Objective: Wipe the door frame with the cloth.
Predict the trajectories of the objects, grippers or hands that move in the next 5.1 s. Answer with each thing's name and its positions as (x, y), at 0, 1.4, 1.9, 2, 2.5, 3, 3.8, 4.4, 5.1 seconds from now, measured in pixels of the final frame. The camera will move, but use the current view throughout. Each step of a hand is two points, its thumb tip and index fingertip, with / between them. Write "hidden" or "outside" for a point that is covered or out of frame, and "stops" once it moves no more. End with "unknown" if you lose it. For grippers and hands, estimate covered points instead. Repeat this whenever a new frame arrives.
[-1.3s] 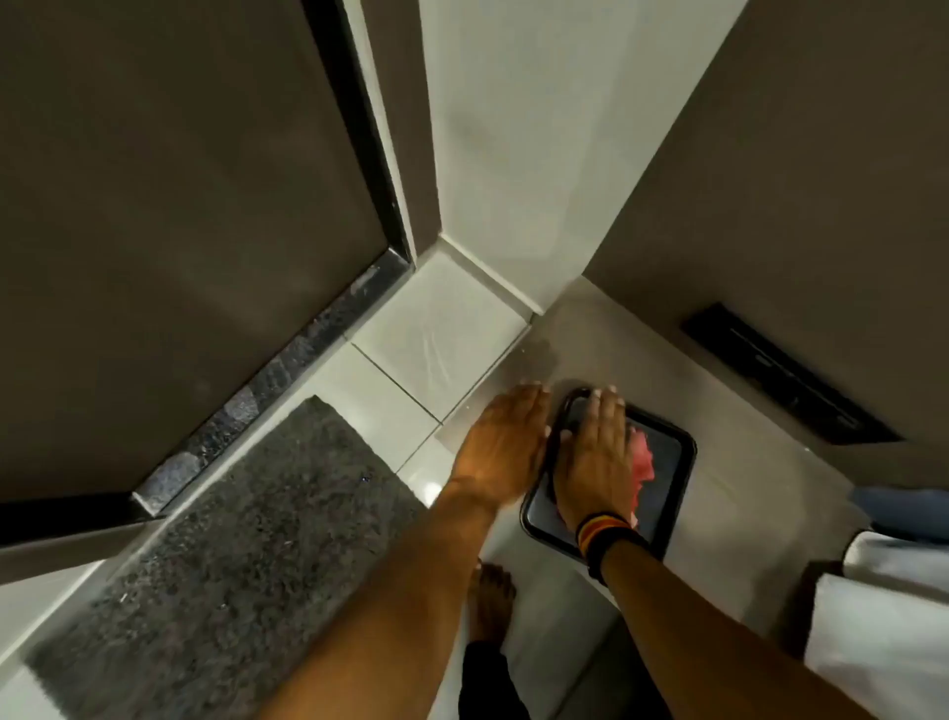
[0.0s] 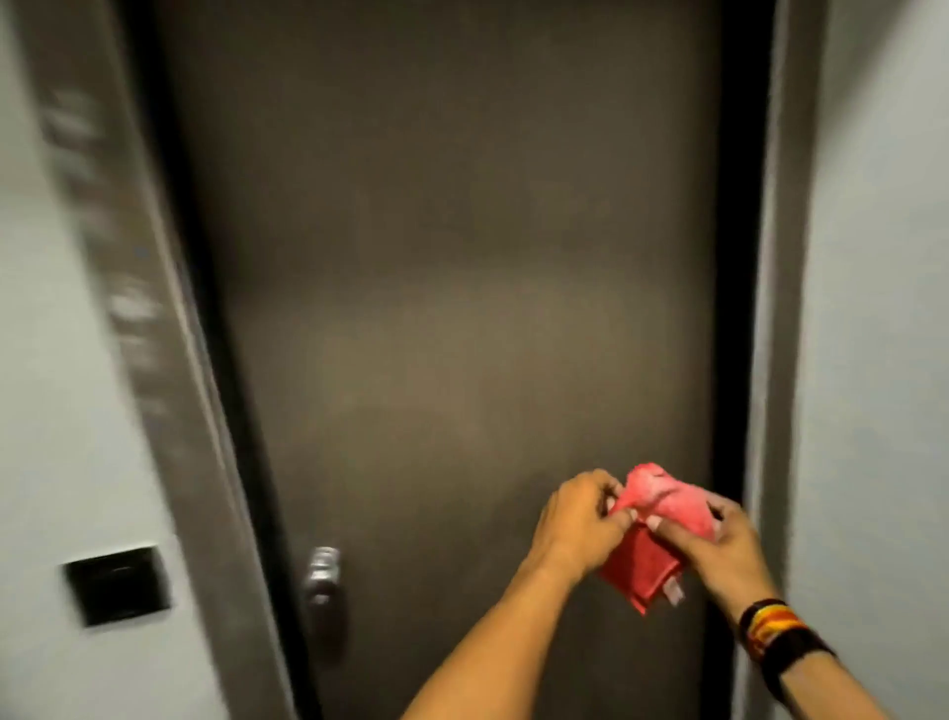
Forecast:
red cloth: (652, 531) (148, 384) (121, 319) (119, 310) (65, 188) outside (64, 148) (199, 503) (323, 568)
left hand: (631, 516)/(623, 504) (37, 330)/(40, 286) (65, 310)/(43, 253) (76, 308)/(51, 254) (82, 311)/(64, 257) (78, 311)/(67, 259) (66, 315)/(66, 262) (179, 537)/(183, 531) (300, 551)/(307, 545)
right hand: (654, 541)/(677, 511) (140, 430)/(153, 373) (131, 362)/(129, 304) (130, 356)/(129, 297) (88, 231)/(88, 166) (36, 13)/outside (87, 185)/(97, 128) (197, 558)/(194, 500) (353, 558)/(353, 546)

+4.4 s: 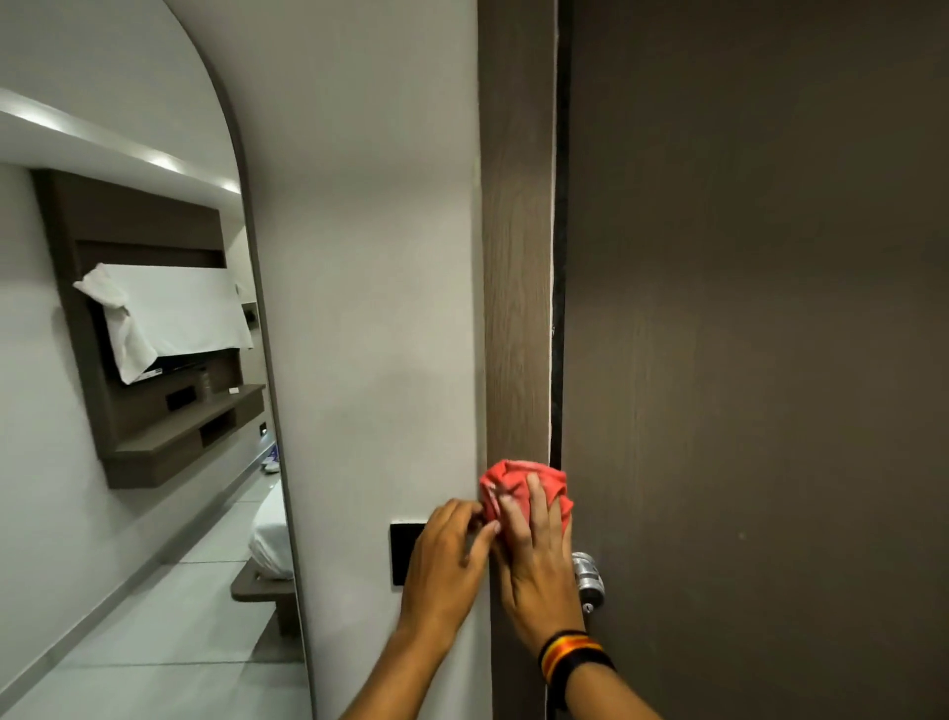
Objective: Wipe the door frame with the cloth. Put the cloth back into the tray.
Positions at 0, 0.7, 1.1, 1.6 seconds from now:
red cloth: (525, 493) (710, 593) outside outside
left hand: (497, 522)/(495, 516) (668, 569)/(674, 565) outside outside
right hand: (498, 543)/(509, 488) (735, 591)/(695, 570) outside outside

